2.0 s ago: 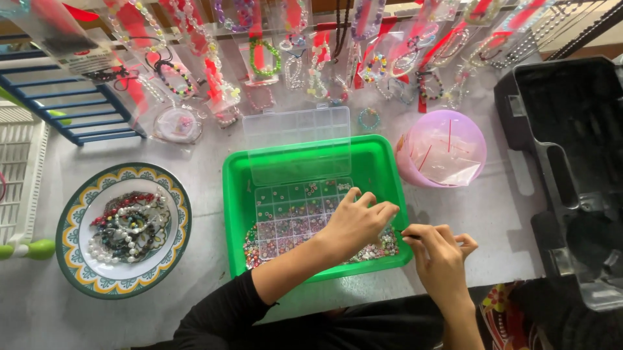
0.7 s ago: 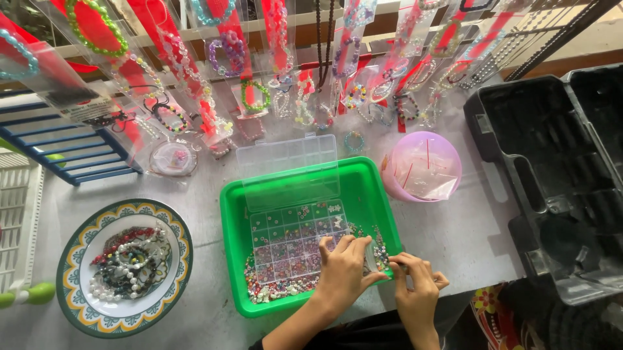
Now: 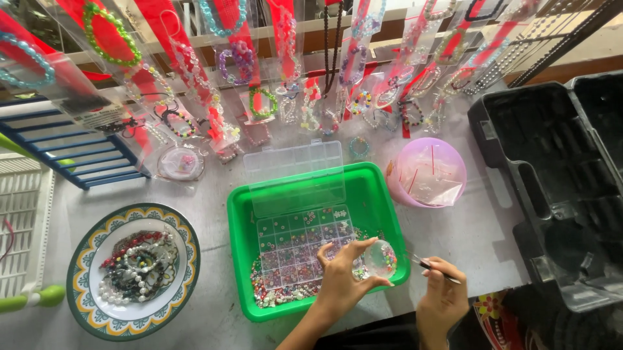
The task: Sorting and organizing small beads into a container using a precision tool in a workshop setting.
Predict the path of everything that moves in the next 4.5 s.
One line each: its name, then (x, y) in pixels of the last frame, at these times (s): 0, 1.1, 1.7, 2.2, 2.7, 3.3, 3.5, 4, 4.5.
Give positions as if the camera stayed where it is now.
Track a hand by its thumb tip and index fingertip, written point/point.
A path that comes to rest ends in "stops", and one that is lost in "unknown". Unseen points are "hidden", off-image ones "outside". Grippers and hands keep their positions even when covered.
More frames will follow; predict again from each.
small clear round bead dish: (380, 259) (264, 297) (268, 296) (275, 287) (259, 273) (287, 260) (287, 262) (260, 261) (233, 270)
black tweezers: (436, 270) (308, 286) (303, 292) (317, 264) (366, 220) (338, 229) (307, 263) (327, 225) (310, 220)
left hand: (392, 286)/(376, 243) (288, 323)/(246, 286) (292, 323)/(252, 287) (296, 316)/(262, 278) (278, 293)/(241, 263) (304, 283)/(272, 246) (304, 284)/(273, 248) (276, 283)/(242, 251) (250, 289)/(214, 259)
right hand: (437, 270)/(433, 267) (303, 292)/(303, 291) (297, 294)/(298, 297) (311, 269)/(315, 264) (358, 217)/(371, 217) (333, 229)/(338, 229) (305, 260)/(305, 260) (329, 229)/(337, 230) (307, 223)/(311, 220)

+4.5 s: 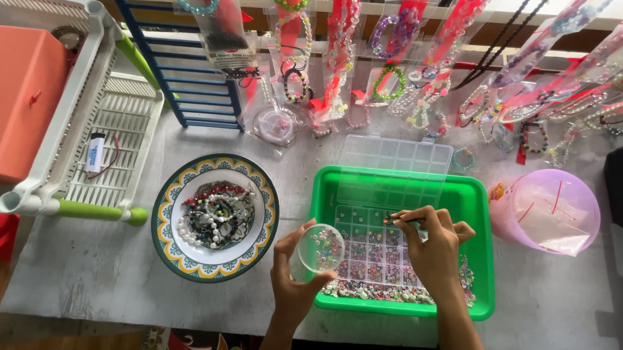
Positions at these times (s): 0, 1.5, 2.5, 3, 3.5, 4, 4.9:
small clear round bead dish: (321, 248) (319, 246) (340, 261) (354, 268) (316, 245) (330, 247) (336, 248)
black tweezers: (402, 220) (413, 229) (417, 254) (379, 269) (459, 229) (417, 233) (415, 236)
left hand: (336, 273)/(303, 231) (335, 271)/(299, 233) (354, 287)/(323, 242) (372, 298)/(338, 250) (333, 270)/(295, 231) (345, 271)/(309, 234) (352, 273)/(319, 233)
right hand: (398, 222)/(404, 221) (403, 232)/(410, 230) (406, 251)/(410, 255) (375, 267)/(372, 271) (460, 224)/(460, 231) (413, 232)/(412, 235) (411, 237)/(412, 239)

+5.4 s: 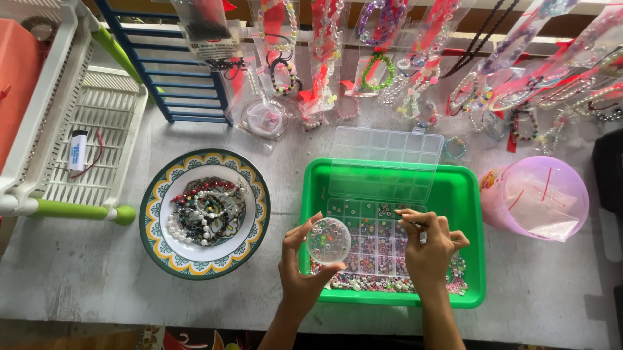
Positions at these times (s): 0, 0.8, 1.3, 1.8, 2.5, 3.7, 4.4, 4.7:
small clear round bead dish: (328, 241) (332, 242) (315, 238) (317, 239) (322, 244) stops
black tweezers: (409, 221) (352, 252) (383, 214) (381, 232) (376, 236) (438, 229) (353, 245) (370, 235)
left hand: (344, 265)/(310, 227) (346, 265)/(316, 228) (329, 261)/(295, 226) (333, 263)/(299, 225) (337, 269)/(306, 229) (343, 265)/(313, 226) (343, 271)/(311, 230) (342, 270)/(309, 230)
right hand: (406, 218)/(405, 222) (351, 254)/(361, 251) (374, 214)/(381, 216) (367, 233)/(384, 227) (367, 234)/(380, 236) (424, 228)/(441, 228) (348, 243)/(352, 242) (368, 234)/(373, 235)

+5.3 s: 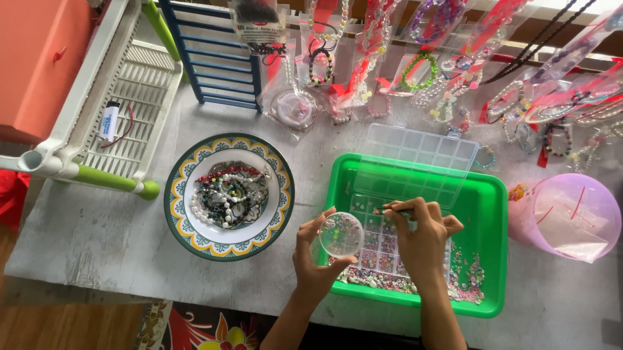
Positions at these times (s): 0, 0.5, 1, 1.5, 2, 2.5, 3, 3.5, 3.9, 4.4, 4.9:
small clear round bead dish: (341, 234) (349, 238) (354, 244) (354, 244) (354, 245) (356, 244) (358, 243) (359, 242) (388, 241) (394, 246) (371, 231)
black tweezers: (394, 210) (414, 237) (372, 251) (435, 237) (423, 236) (428, 239) (422, 234) (419, 231) (429, 249) (415, 256) (456, 220)
left hand: (357, 259)/(323, 220) (363, 265)/(334, 222) (366, 271)/(338, 226) (367, 270)/(339, 228) (367, 269)/(340, 227) (368, 271)/(342, 227) (370, 270)/(344, 225) (371, 268)/(345, 223) (399, 272)/(372, 220) (405, 278)/(382, 225) (385, 256)/(353, 212)
right hand: (388, 210)/(395, 211) (405, 234)/(415, 237) (366, 250)/(370, 247) (431, 230)/(437, 237) (417, 232)/(416, 236) (423, 233)/(421, 239) (417, 232)/(419, 233) (414, 229)/(415, 229) (432, 244)/(442, 250) (412, 251)/(412, 252) (448, 219)/(454, 224)

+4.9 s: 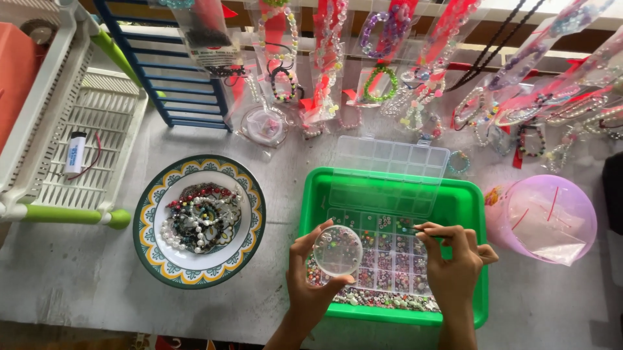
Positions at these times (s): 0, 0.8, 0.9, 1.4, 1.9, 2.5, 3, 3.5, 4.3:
small clear round bead dish: (338, 251) (357, 260) (358, 261) (350, 257) (353, 259) (356, 264) (355, 268) (317, 239) (331, 247)
black tweezers: (428, 231) (394, 265) (384, 265) (431, 237) (411, 242) (418, 272) (379, 267) (384, 225) (417, 225)
left hand: (352, 277)/(318, 232) (368, 288)/(341, 239) (370, 291)/(342, 240) (362, 285)/(334, 237) (365, 290)/(337, 239) (369, 296)/(341, 244) (367, 301)/(341, 245) (334, 269)/(296, 223) (345, 275)/(312, 227)
right hand: (421, 231)/(427, 236) (388, 263)/(391, 265) (381, 260)/(382, 263) (424, 234)/(429, 241) (405, 245)/(410, 246) (409, 265)/(419, 273) (378, 260)/(378, 266) (377, 226)/(383, 230) (415, 227)/(416, 229)

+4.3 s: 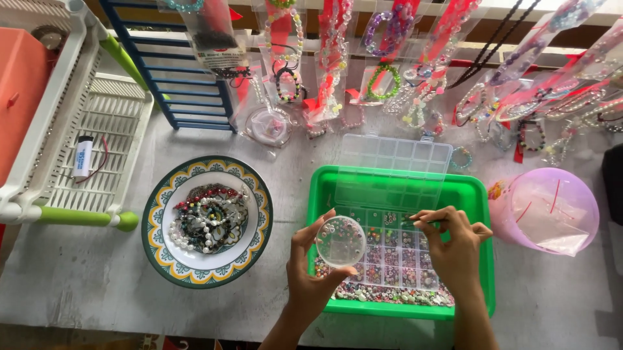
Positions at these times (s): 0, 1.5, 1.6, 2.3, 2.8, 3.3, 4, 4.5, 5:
small clear round bead dish: (341, 242) (349, 245) (349, 245) (293, 233) (326, 249) (351, 262) (358, 251) (361, 253) (361, 258)
black tweezers: (422, 220) (387, 238) (377, 232) (355, 211) (385, 217) (377, 246) (429, 221) (426, 228) (429, 261)
left hand: (356, 270)/(322, 223) (363, 273)/(331, 223) (363, 275)/(331, 223) (308, 255)/(276, 217) (337, 277)/(310, 228) (365, 291)/(334, 238) (371, 279)/(341, 230) (375, 281)/(344, 230) (374, 286)/(345, 235)
right hand: (420, 222)/(422, 224) (381, 237)/(384, 241) (370, 230)/(374, 233) (351, 211)/(351, 214) (371, 222)/(384, 215) (373, 243)/(378, 244) (431, 221)/(432, 224) (418, 230)/(424, 228) (424, 256)/(430, 265)

